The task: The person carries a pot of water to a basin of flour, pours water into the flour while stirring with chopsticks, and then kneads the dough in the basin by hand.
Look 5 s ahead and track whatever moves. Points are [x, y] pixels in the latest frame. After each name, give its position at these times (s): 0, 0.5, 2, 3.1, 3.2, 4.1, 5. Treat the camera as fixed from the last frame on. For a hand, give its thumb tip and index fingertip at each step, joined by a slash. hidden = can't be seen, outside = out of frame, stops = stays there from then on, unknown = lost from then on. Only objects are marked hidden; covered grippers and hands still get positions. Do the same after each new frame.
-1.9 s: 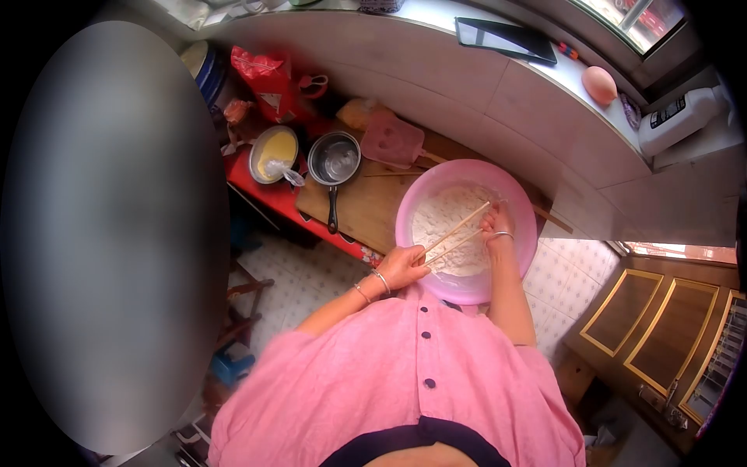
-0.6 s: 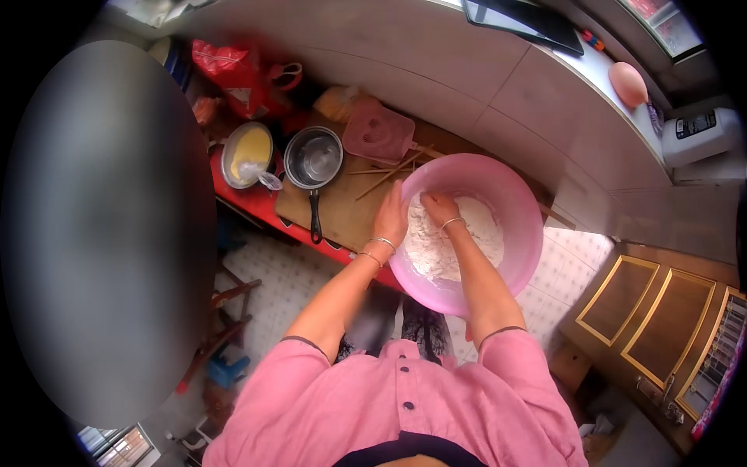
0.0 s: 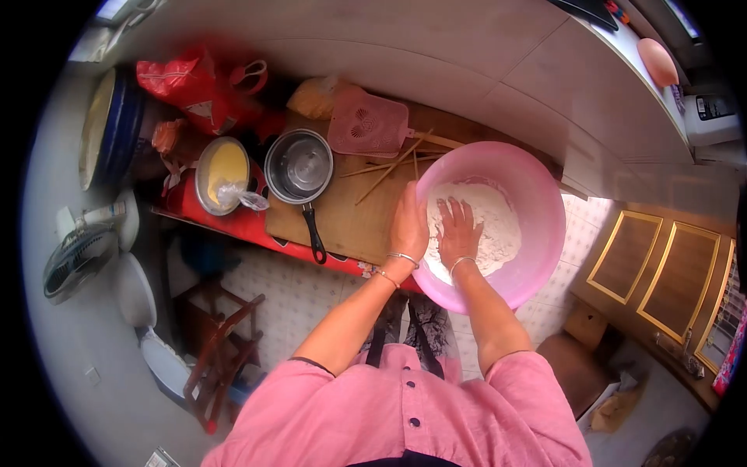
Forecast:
pink plastic basin: [487, 228] [490, 215] [494, 217] [489, 208] stops
shaggy flour dough: [474, 231] [476, 213] [479, 233] [477, 232] [485, 238] [474, 228] [477, 239]
left hand: [423, 201]/[415, 181] [427, 195]/[415, 172] [429, 224]/[413, 198] [446, 266]/[417, 257] [438, 261]/[409, 248] [432, 250]/[406, 233] [425, 251]/[396, 240]
right hand: [439, 233]/[442, 203] [450, 179]/[459, 169] [457, 236]/[453, 216] [439, 184]/[436, 190] [433, 231]/[438, 230] [445, 228]/[440, 212] [419, 224]/[424, 216]

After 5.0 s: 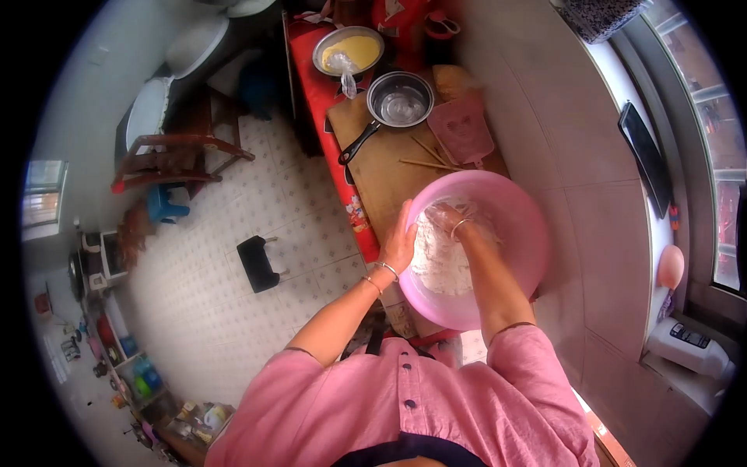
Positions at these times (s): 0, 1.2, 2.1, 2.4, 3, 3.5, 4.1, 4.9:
pink plastic basin: [472, 249] [471, 239] [469, 231] [472, 226] [466, 237] [471, 217] [469, 230] [460, 238]
shaggy flour dough: [451, 249] [450, 240] [456, 232] [451, 230] [452, 237] [450, 235] [454, 232] [447, 237]
left hand: [417, 213]/[409, 188] [426, 204]/[414, 168] [416, 220]/[406, 185] [417, 212]/[409, 184] [423, 199]/[422, 173] [433, 188]/[435, 163] [414, 235]/[395, 208] [418, 197]/[423, 169]
right hand: [424, 205]/[430, 207] [448, 218]/[458, 211] [504, 211]/[506, 205] [481, 186]/[469, 187] [428, 257]/[430, 248] [432, 211]/[442, 201] [495, 208]/[497, 199] [419, 266]/[424, 250]

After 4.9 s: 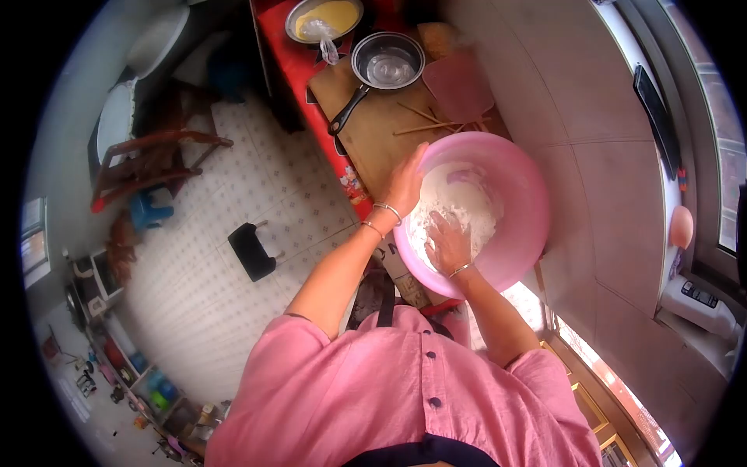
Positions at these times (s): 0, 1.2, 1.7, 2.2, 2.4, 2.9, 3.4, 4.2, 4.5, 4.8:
pink plastic basin: [472, 216] [475, 202] [469, 228] [472, 208] [476, 202] [476, 220] [476, 215] [469, 218] [467, 218] [470, 205]
left hand: [421, 174]/[425, 143] [411, 211]/[391, 182] [416, 184]/[420, 154] [430, 170]/[436, 142] [438, 164]/[443, 135] [417, 219]/[392, 183] [409, 203]/[402, 165] [415, 178]/[404, 158] [421, 177]/[413, 158] [422, 174]/[416, 152]
right hand: [426, 246]/[429, 228] [477, 156]/[467, 154] [424, 241]/[427, 232] [428, 209]/[436, 198] [431, 189]/[442, 179] [491, 220]/[507, 212] [435, 177]/[440, 177] [422, 199]/[428, 192] [426, 240]/[433, 215] [430, 211]/[439, 193]

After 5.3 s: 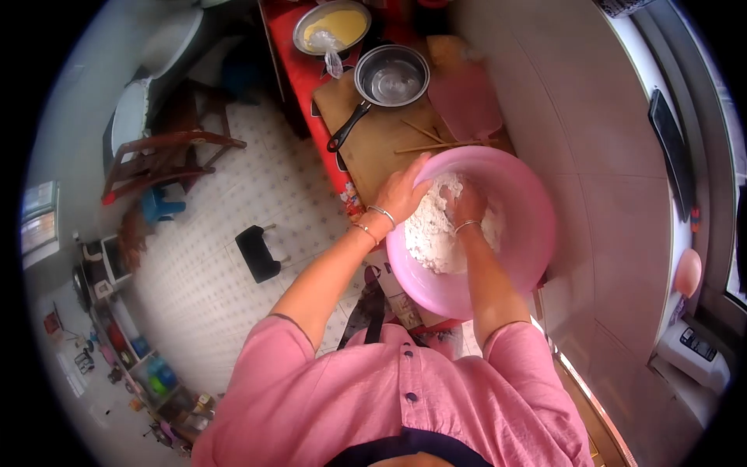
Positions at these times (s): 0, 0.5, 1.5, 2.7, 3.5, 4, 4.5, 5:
pink plastic basin: [470, 232] [471, 229] [469, 234] [461, 251] [462, 228] [464, 245] [464, 236] [455, 251]
shaggy flour dough: [449, 226] [448, 222] [449, 242] [442, 245] [442, 235] [443, 234] [437, 230] [441, 241]
left hand: [428, 185]/[421, 155] [406, 221]/[392, 189] [425, 198]/[427, 169] [413, 202]/[408, 176] [432, 186]/[433, 162] [423, 198]/[409, 160] [398, 212]/[384, 186] [408, 205]/[403, 180]
right hand: [443, 192]/[459, 181] [456, 172]/[454, 177] [432, 229]/[444, 212] [408, 233]/[417, 225] [427, 216]/[435, 204] [451, 194]/[458, 186] [423, 188]/[426, 192] [418, 263]/[424, 250]

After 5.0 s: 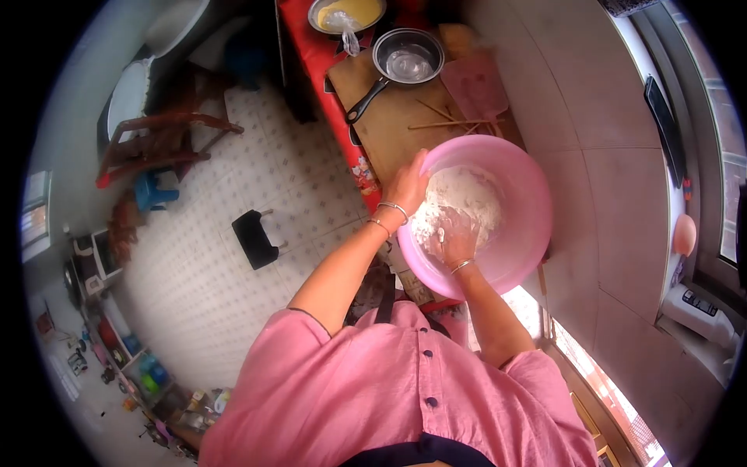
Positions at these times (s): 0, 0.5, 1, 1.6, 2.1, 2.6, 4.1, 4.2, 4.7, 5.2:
pink plastic basin: [474, 217] [479, 196] [482, 208] [474, 214] [480, 222] [483, 213] [457, 237] [456, 236] [460, 219] [467, 217]
shaggy flour dough: [455, 212] [454, 203] [453, 205] [453, 211] [458, 214] [454, 209] [439, 226] [441, 225] [443, 215] [444, 213]
left hand: [429, 173]/[424, 150] [444, 154]/[444, 133] [444, 157]/[435, 123] [415, 182]/[411, 151] [424, 180]/[427, 150] [427, 178]/[428, 148] [412, 189]/[406, 166] [412, 188]/[407, 165] [415, 182]/[410, 163] [418, 179]/[414, 159]
right hand: [433, 234]/[439, 221] [443, 185]/[450, 176] [455, 165]/[460, 159] [429, 179]/[440, 178] [436, 220]/[439, 206] [444, 187]/[449, 177] [428, 234]/[430, 225] [429, 239]/[432, 226] [433, 204]/[437, 194] [437, 183]/[442, 178]

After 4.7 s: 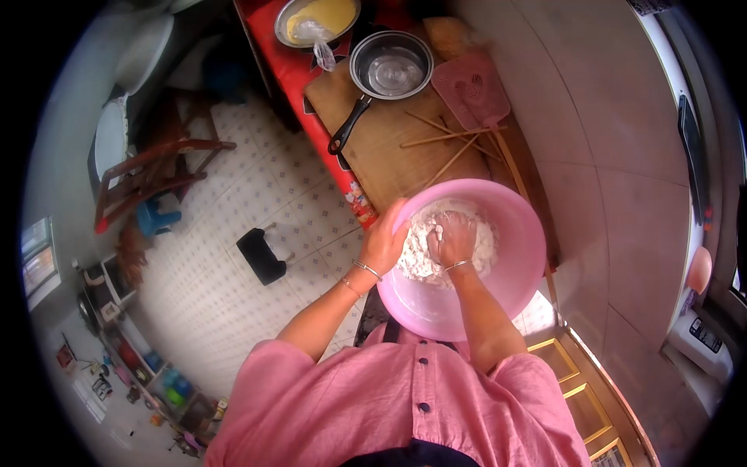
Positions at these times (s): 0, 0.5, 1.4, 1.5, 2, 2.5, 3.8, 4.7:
pink plastic basin: [461, 259] [468, 256] [445, 288] [448, 293] [445, 295] [442, 298] [166, 382] [113, 338]
shaggy flour dough: [445, 243] [446, 241] [426, 277] [435, 277] [439, 270] [427, 282] [180, 370] [124, 329]
left hand: [409, 222]/[403, 199] [413, 217]/[407, 194] [395, 268]/[386, 243] [396, 268]/[386, 242] [393, 271]/[381, 244] [398, 334]/[389, 309] [186, 406]/[180, 396] [123, 356]/[120, 346]
right hand: [433, 233]/[437, 220] [436, 209]/[442, 202] [433, 281]/[442, 275] [437, 269]/[446, 259] [441, 238]/[448, 229] [409, 259]/[417, 246] [167, 366]/[167, 360] [114, 322]/[115, 316]

